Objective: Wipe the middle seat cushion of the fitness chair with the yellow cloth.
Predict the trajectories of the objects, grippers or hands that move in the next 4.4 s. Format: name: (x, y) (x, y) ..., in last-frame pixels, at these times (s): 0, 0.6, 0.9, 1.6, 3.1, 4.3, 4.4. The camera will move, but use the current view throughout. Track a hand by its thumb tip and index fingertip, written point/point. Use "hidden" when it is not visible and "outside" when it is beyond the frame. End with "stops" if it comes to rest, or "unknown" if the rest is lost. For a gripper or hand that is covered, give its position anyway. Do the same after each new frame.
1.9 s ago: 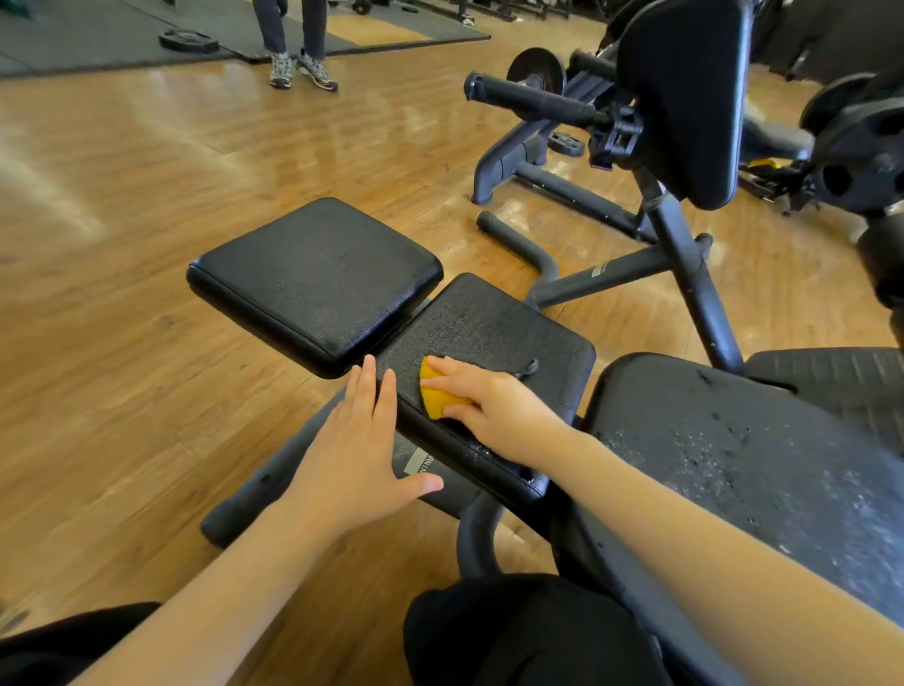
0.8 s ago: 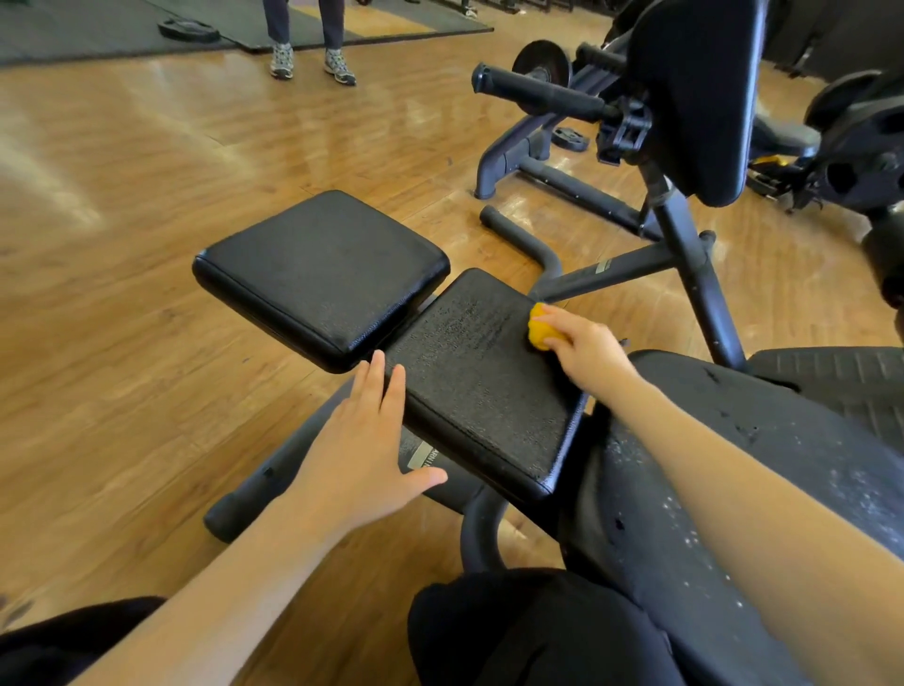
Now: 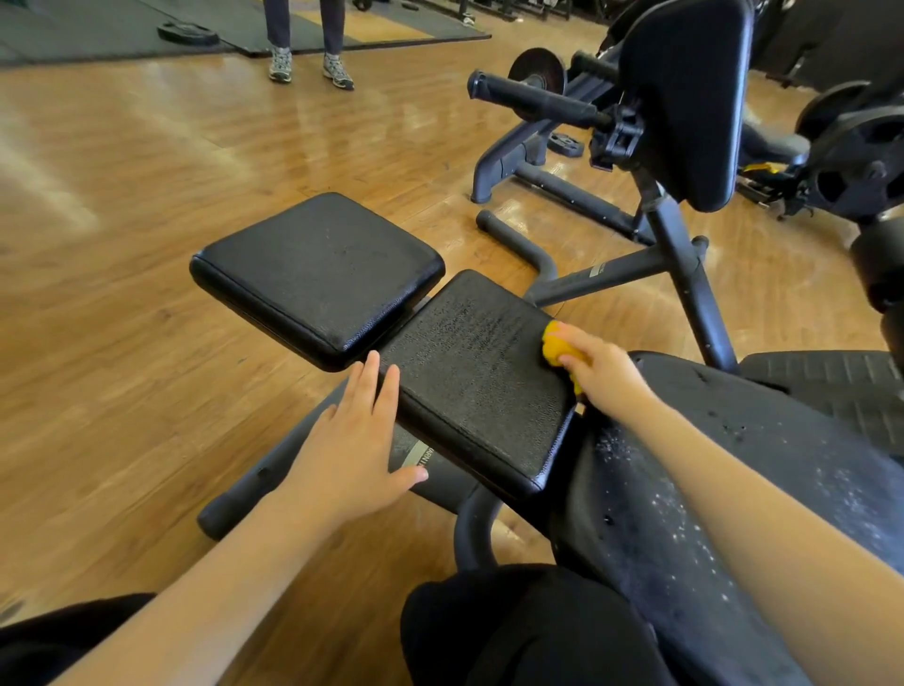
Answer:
yellow cloth: (557, 347) (497, 445) (426, 391) (452, 375) (426, 292) (527, 299) (552, 314)
left hand: (434, 461)/(396, 352) (435, 461)/(396, 351) (440, 448)/(375, 344) (453, 445)/(376, 343) (440, 415)/(395, 337) (415, 377)/(363, 348) (417, 379)/(365, 350)
right hand: (557, 357)/(542, 332) (501, 466)/(475, 423) (431, 402)/(409, 365) (452, 381)/(436, 344) (427, 294)/(423, 271) (513, 299)/(520, 301) (537, 317)/(543, 307)

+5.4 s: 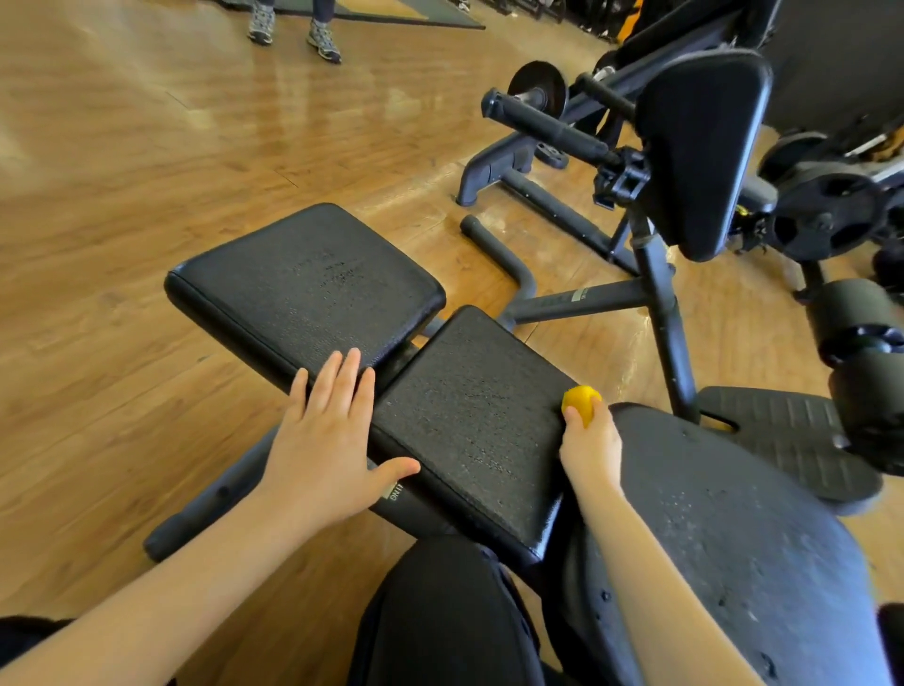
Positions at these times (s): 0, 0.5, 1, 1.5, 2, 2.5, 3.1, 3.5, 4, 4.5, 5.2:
yellow cloth: (581, 402) (528, 336) (473, 314) (412, 354) (385, 397) (367, 444) (468, 503) (433, 480) (526, 414) (495, 422) (571, 371)
left hand: (422, 455)/(369, 357) (426, 456)/(375, 362) (426, 455)/(339, 336) (421, 455)/(335, 340) (402, 467)/(339, 346) (388, 493)/(333, 359) (391, 549)/(368, 409) (403, 542)/(379, 401) (438, 535)/(394, 409) (447, 536)/(393, 407) (462, 500)/(388, 401)
right hand: (572, 404)/(584, 395) (526, 333)/(528, 349) (470, 311)/(466, 309) (403, 347)/(404, 351) (372, 397)/(368, 386) (362, 466)/(348, 431) (464, 525)/(457, 446) (432, 502)/(424, 423) (516, 430)/(521, 378) (488, 436)/(484, 382) (563, 375)/(563, 367)

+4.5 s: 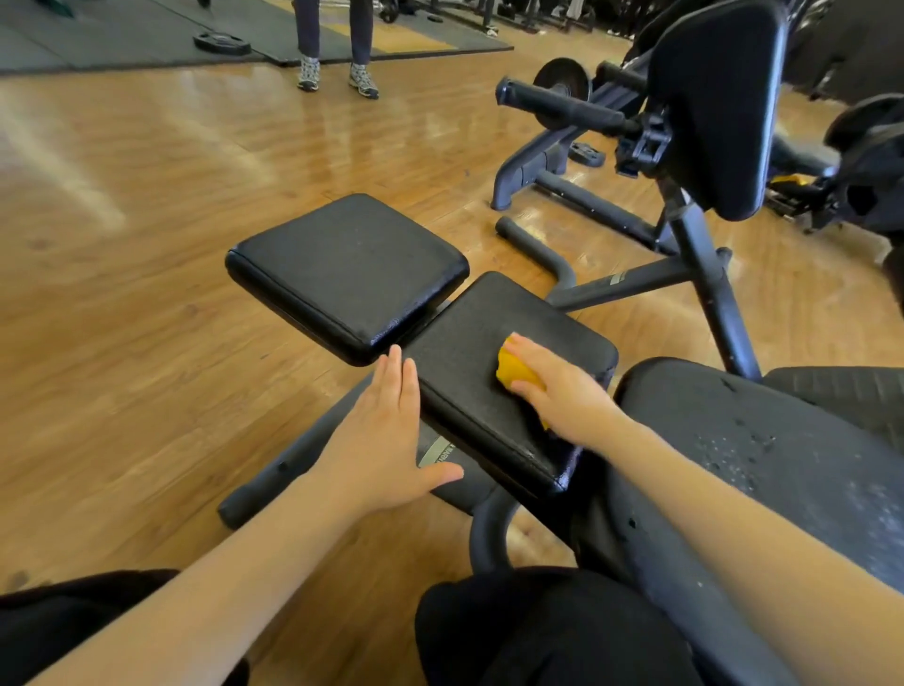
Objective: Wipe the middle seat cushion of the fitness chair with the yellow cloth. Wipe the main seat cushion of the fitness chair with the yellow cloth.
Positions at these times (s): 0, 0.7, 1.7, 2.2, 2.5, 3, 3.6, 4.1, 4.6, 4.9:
yellow cloth: (514, 368) (593, 326) (537, 454) (512, 437) (519, 437) (520, 441) (625, 576) (624, 464) (656, 361) (645, 394)
left hand: (468, 463)/(414, 349) (482, 432)/(409, 345) (473, 472)/(445, 369) (497, 479)/(445, 371) (503, 477)/(443, 366) (499, 490)/(454, 370) (600, 568)/(555, 438) (588, 562)/(555, 424) (601, 557)/(559, 423) (605, 562)/(555, 424)
right hand: (507, 380)/(503, 332) (584, 328)/(586, 324) (548, 484)/(534, 418) (521, 459)/(516, 401) (524, 457)/(519, 398) (526, 463)/(524, 402) (635, 590)/(597, 521) (624, 467)/(610, 422) (651, 364)/(655, 348) (643, 408)/(646, 371)

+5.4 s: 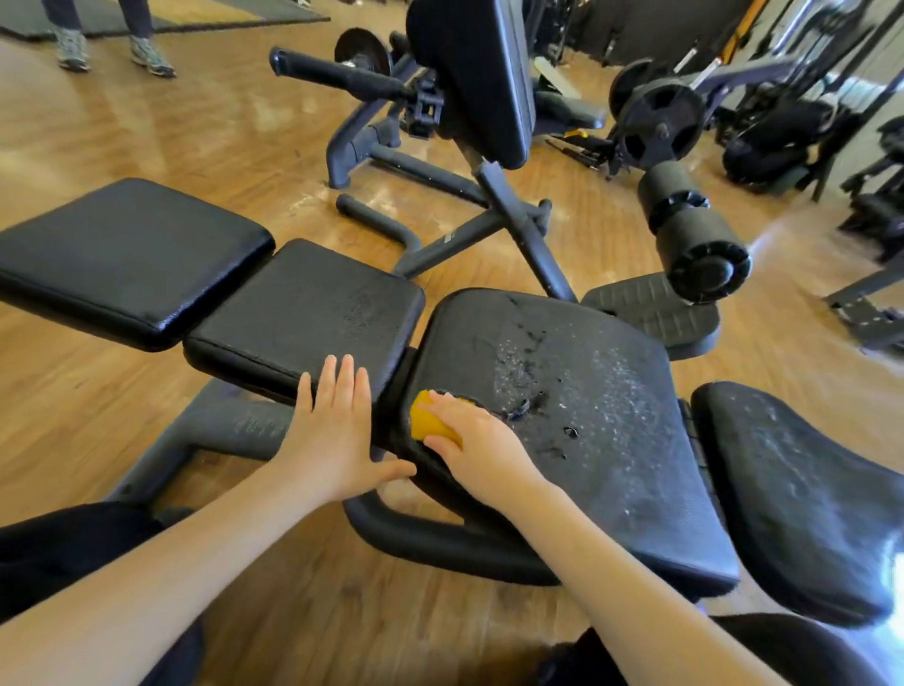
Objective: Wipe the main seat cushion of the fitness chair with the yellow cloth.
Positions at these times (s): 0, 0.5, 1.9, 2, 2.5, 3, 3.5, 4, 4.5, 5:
yellow cloth: (428, 417) (464, 426) (492, 367) (488, 393) (503, 478) (519, 406) (526, 319) (544, 311) (538, 370) (540, 482)
left hand: (420, 463)/(364, 359) (420, 458)/(372, 358) (417, 454)/(373, 354) (419, 455)/(375, 354) (421, 460)/(377, 358) (424, 461)/(378, 359) (429, 457)/(376, 369) (427, 452)/(367, 385) (423, 456)/(376, 359) (427, 459)/(379, 364)
right hand: (425, 429)/(421, 385) (464, 435)/(455, 390) (490, 375)/(492, 344) (486, 401)/(484, 366) (505, 495)/(489, 441) (520, 414)/(510, 376) (524, 325)/(526, 300) (538, 316)/(540, 294) (535, 381)/(533, 353) (538, 497)/(525, 447)

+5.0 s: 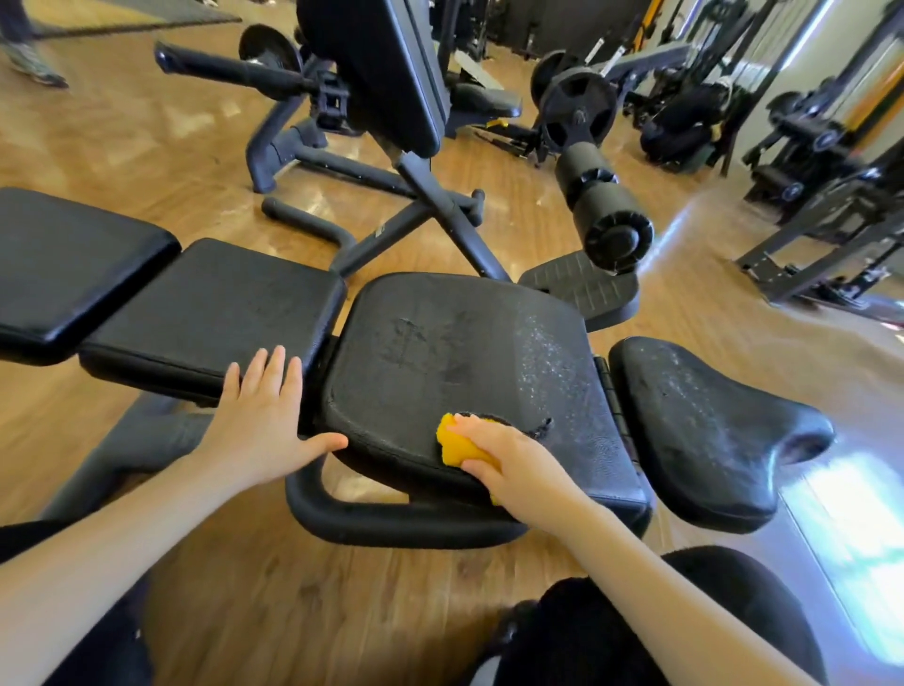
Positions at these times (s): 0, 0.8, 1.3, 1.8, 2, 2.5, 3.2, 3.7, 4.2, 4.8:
yellow cloth: (459, 441) (486, 343) (490, 284) (511, 321) (513, 359) (531, 454) (534, 362) (525, 296) (543, 324) (550, 430)
left hand: (348, 434)/(295, 351) (347, 430)/(297, 350) (339, 436)/(290, 383) (340, 437)/(295, 381) (348, 430)/(309, 358) (345, 431)/(310, 353) (361, 441)/(342, 393) (368, 425)/(338, 388) (365, 426)/(339, 389) (361, 434)/(337, 393)
right hand: (458, 454)/(444, 411) (482, 349)/(483, 323) (486, 284)/(487, 271) (509, 328)/(512, 304) (509, 367)/(508, 339) (528, 465)/(515, 421) (530, 371)/(528, 345) (525, 298)/(531, 279) (541, 328)/(544, 308) (547, 439)/(537, 402)

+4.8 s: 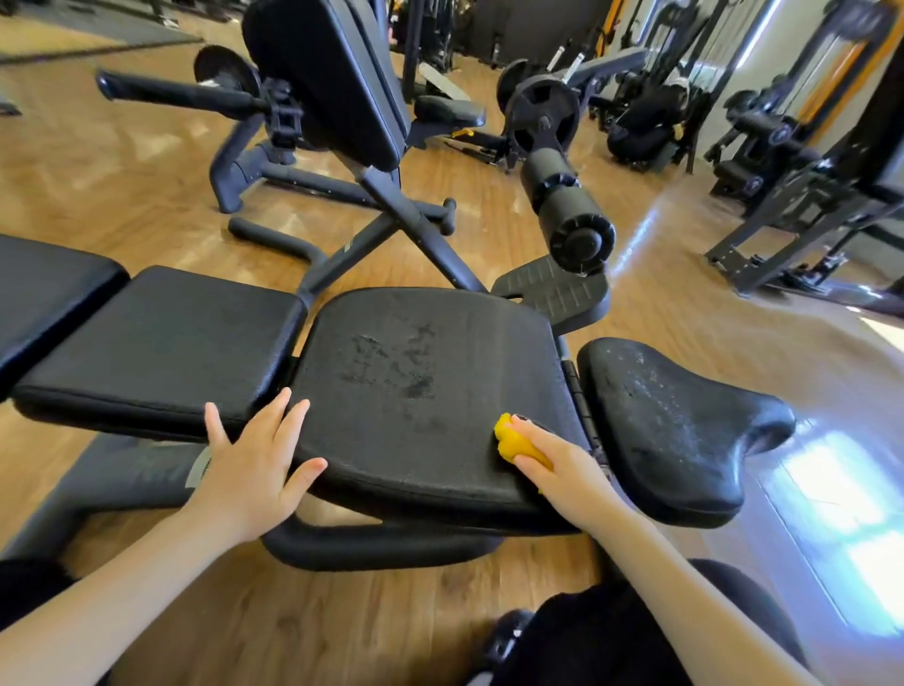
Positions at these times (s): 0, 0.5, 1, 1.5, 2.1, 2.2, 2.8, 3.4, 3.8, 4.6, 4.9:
yellow cloth: (514, 441) (567, 465) (519, 350) (524, 314) (553, 423) (560, 438) (390, 440) (364, 407) (545, 405) (303, 370) (347, 365)
left hand: (321, 460)/(297, 418) (337, 462)/(302, 392) (333, 469)/(294, 418) (337, 470)/(298, 417) (339, 462)/(314, 386) (341, 461)/(315, 386) (337, 475)/(302, 384) (324, 461)/(293, 380) (325, 464)/(297, 382) (327, 458)/(285, 379) (326, 466)/(295, 379)
right hand: (511, 451)/(501, 413) (560, 473)/(556, 435) (515, 355)/(519, 332) (519, 320)/(529, 302) (547, 428)/(549, 398) (555, 448)/(555, 415) (391, 449)/(380, 407) (363, 416)/(357, 377) (533, 407)/(538, 386) (304, 375)/(303, 346) (346, 372)/(347, 342)

